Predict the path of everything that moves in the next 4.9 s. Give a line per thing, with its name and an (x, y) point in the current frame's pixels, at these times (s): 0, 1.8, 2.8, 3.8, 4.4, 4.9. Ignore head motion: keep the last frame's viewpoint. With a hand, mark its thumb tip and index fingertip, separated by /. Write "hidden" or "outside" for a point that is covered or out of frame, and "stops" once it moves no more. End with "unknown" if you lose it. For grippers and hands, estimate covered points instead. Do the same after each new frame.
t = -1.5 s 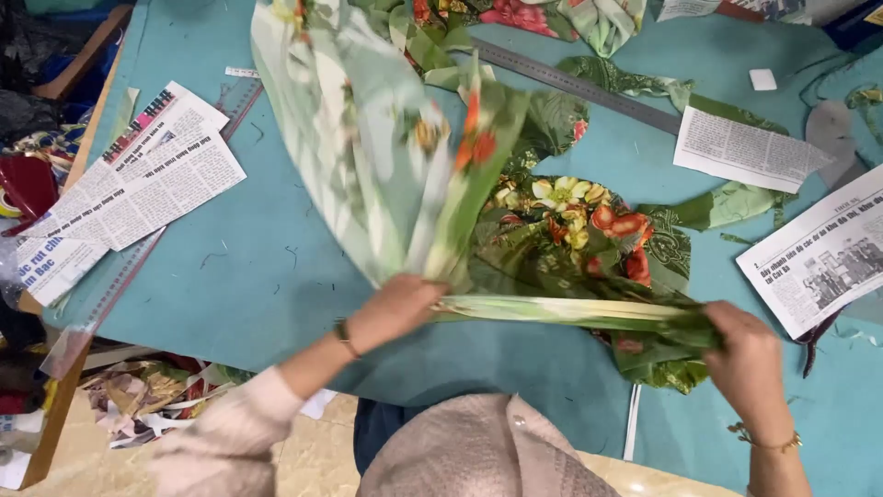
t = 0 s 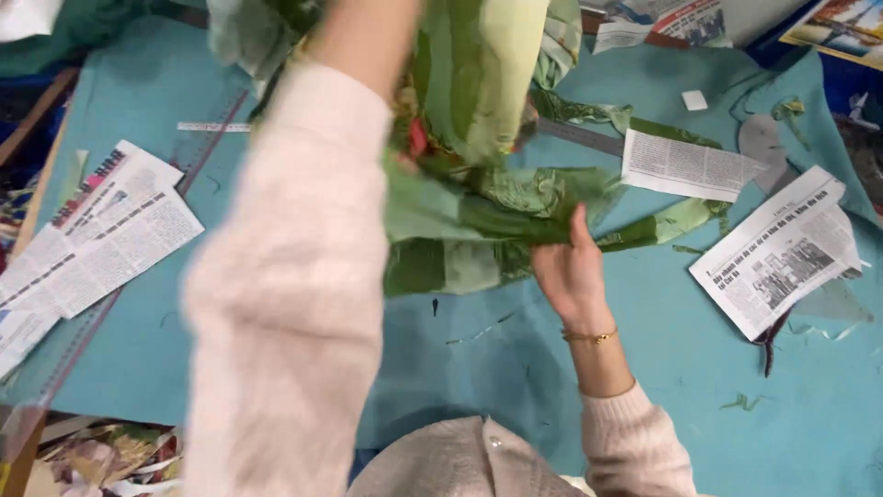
green floral fabric: (462, 138) (512, 118) (468, 228) (413, 117) (406, 293) (436, 292)
long green fabric strip: hidden hidden hidden hidden (130, 299) (205, 242)
right hand: (582, 203)/(548, 184) (875, 196)/(858, 155) (670, 329)/(664, 324) (791, 331)/(792, 324) (659, 431)/(672, 399) (716, 344)/(702, 320)

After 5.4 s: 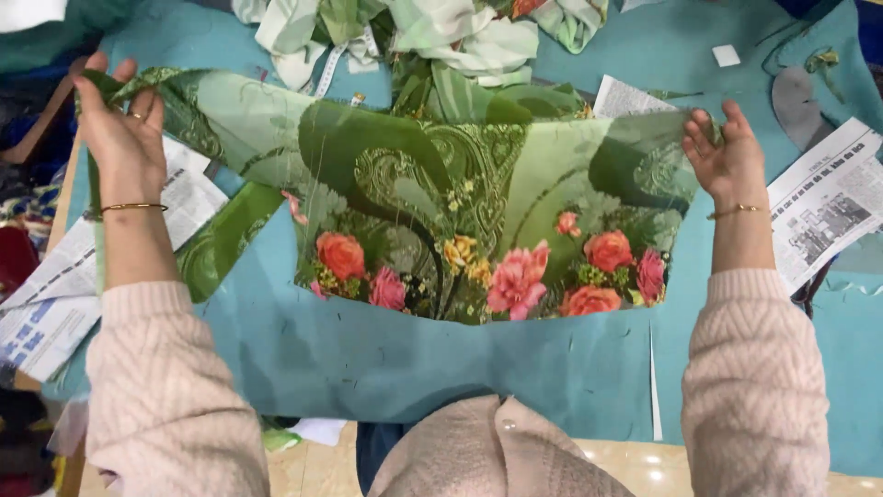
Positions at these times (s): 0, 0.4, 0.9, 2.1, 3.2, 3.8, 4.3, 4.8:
green floral fabric: (476, 221) (480, 213) (475, 220) (472, 218) (473, 286) (460, 298) (493, 293) (516, 275)
long green fabric strip: (228, 235) (168, 249) stops
left hand: (77, 82)/(100, 58) (285, 222)/(250, 209) (306, 269)/(301, 275) (330, 123)/(332, 96) (231, 440)/(229, 451) (304, 303)/(277, 288) (404, 290)/(402, 283) (406, 365)/(373, 344)
right hand: (733, 124)/(729, 106) (664, 205)/(684, 184) (648, 369)/(652, 373) (630, 138)/(625, 127) (689, 444)/(692, 443) (585, 332)/(584, 305) (411, 393)/(400, 350) (421, 346)/(422, 327)

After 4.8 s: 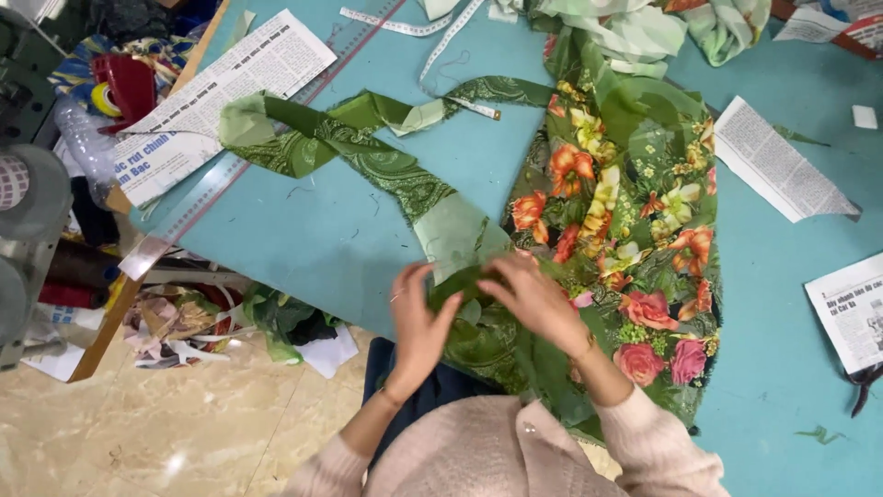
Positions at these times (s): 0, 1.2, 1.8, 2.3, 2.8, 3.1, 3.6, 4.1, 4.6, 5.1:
green floral fabric: (600, 248) hidden (474, 153) (474, 167) (490, 177) (488, 189) (492, 184) (480, 188) (474, 185) (514, 181)
large black scissors: (864, 381) (864, 381) (864, 381) (864, 381) (864, 381) outside outside outside outside (831, 402)
long green fabric strip: (297, 138) hidden hidden hidden hidden hidden hidden (718, 261) (744, 279) (803, 232)

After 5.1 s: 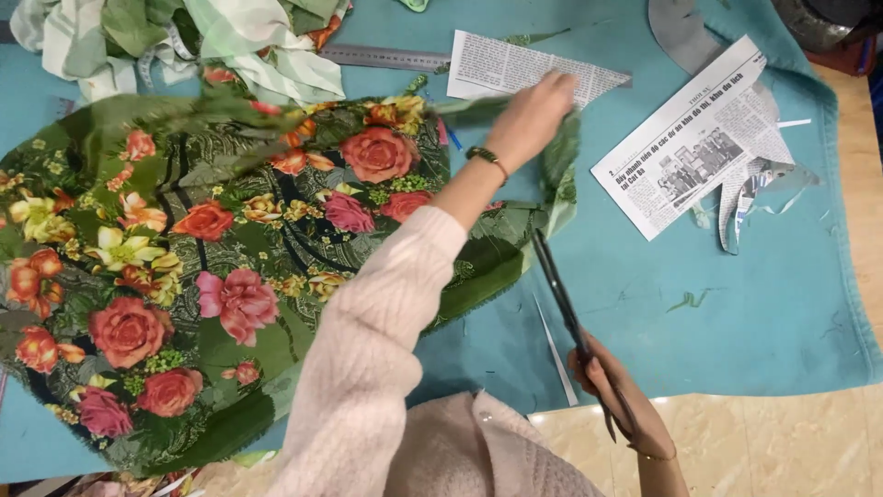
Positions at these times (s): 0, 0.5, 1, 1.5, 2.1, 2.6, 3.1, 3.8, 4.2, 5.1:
green floral fabric: (235, 255) (248, 260) (249, 262) (246, 264) (244, 261) (237, 259) (240, 262) (279, 260) (282, 260) (300, 261)
large black scissors: (579, 338) (609, 329) (611, 353) (600, 319) (584, 290) (594, 249) (457, 228) stops
long green fabric strip: (559, 138) (545, 124) (545, 124) (545, 124) (545, 124) (545, 124) (508, 108) (634, 99) (678, 96) (693, 105)
left hand: (557, 111)/(566, 98) (530, 288)/(517, 266) (523, 282)/(533, 278) (539, 291)/(539, 296) (541, 293)/(541, 294) (544, 293)/(541, 295) (399, 320)/(398, 310) (223, 399)/(200, 397) (219, 398)/(201, 395) (225, 390)/(205, 388)
right hand: (588, 358)/(562, 342) (621, 350)/(574, 336) (620, 373)/(586, 348) (598, 340)/(579, 311) (580, 307)/(563, 291) (584, 272)/(608, 247) (524, 167)/(523, 137) unknown

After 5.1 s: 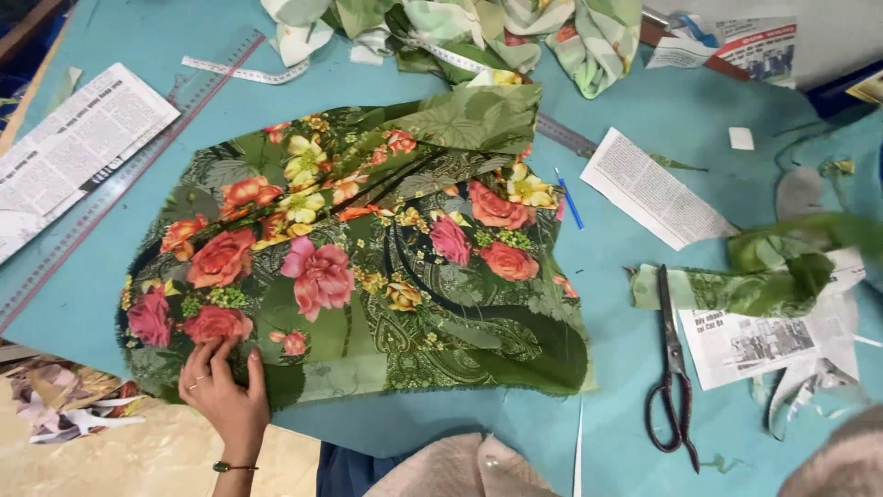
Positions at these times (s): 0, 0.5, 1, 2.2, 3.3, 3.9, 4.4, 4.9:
green floral fabric: (359, 255) (366, 249) (374, 244) (389, 286) (400, 242) (426, 366) (457, 336) (433, 308)
tapered newspaper pattern piece: (651, 191) (651, 191) (768, 206) (748, 212) stops
blue pen: (570, 200) (570, 200) (725, 226) (715, 224) stops
left hand: (252, 351)/(234, 340) (259, 348)/(241, 337) (236, 357)/(201, 350) (183, 436)/(192, 424) (245, 244)/(209, 204) outside (278, 320)/(290, 306) (405, 194)/(428, 173)

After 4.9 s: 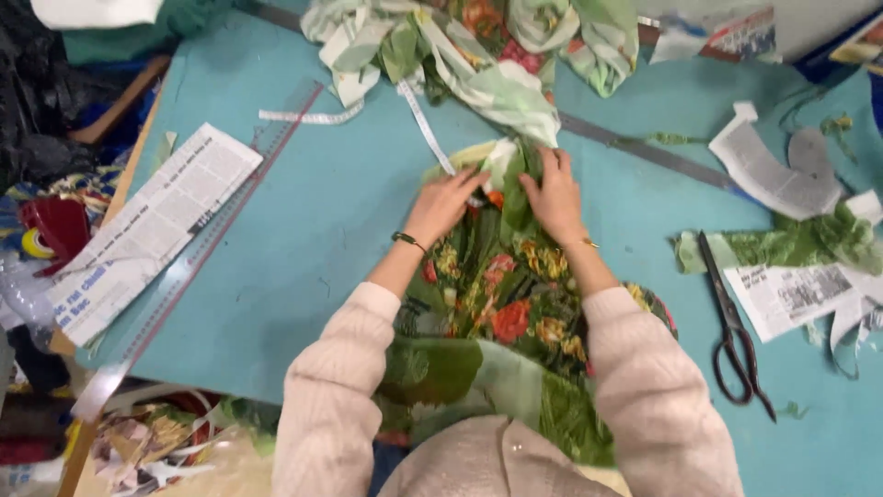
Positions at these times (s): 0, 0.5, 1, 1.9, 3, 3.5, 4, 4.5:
green floral fabric: (504, 297) (536, 257) (531, 256) (515, 228) (530, 217) (529, 253) (527, 271) (534, 297)
white measuring tape: (407, 104) (243, 33) (238, 108) stops
left hand: (459, 201)/(480, 179) (182, 24)/(200, 37) (349, 120)/(337, 102) (350, 84)/(349, 88) (411, 206)/(407, 172) (417, 363)/(410, 323) (429, 358)/(427, 352) (408, 477)/(410, 442)
right hand: (520, 179)/(538, 150) (699, 195)/(699, 197) (632, 189)/(634, 175) (843, 40)/(849, 55) (628, 190)/(643, 154) (570, 416)/(581, 379) (596, 434)/(602, 413) outside/(658, 491)

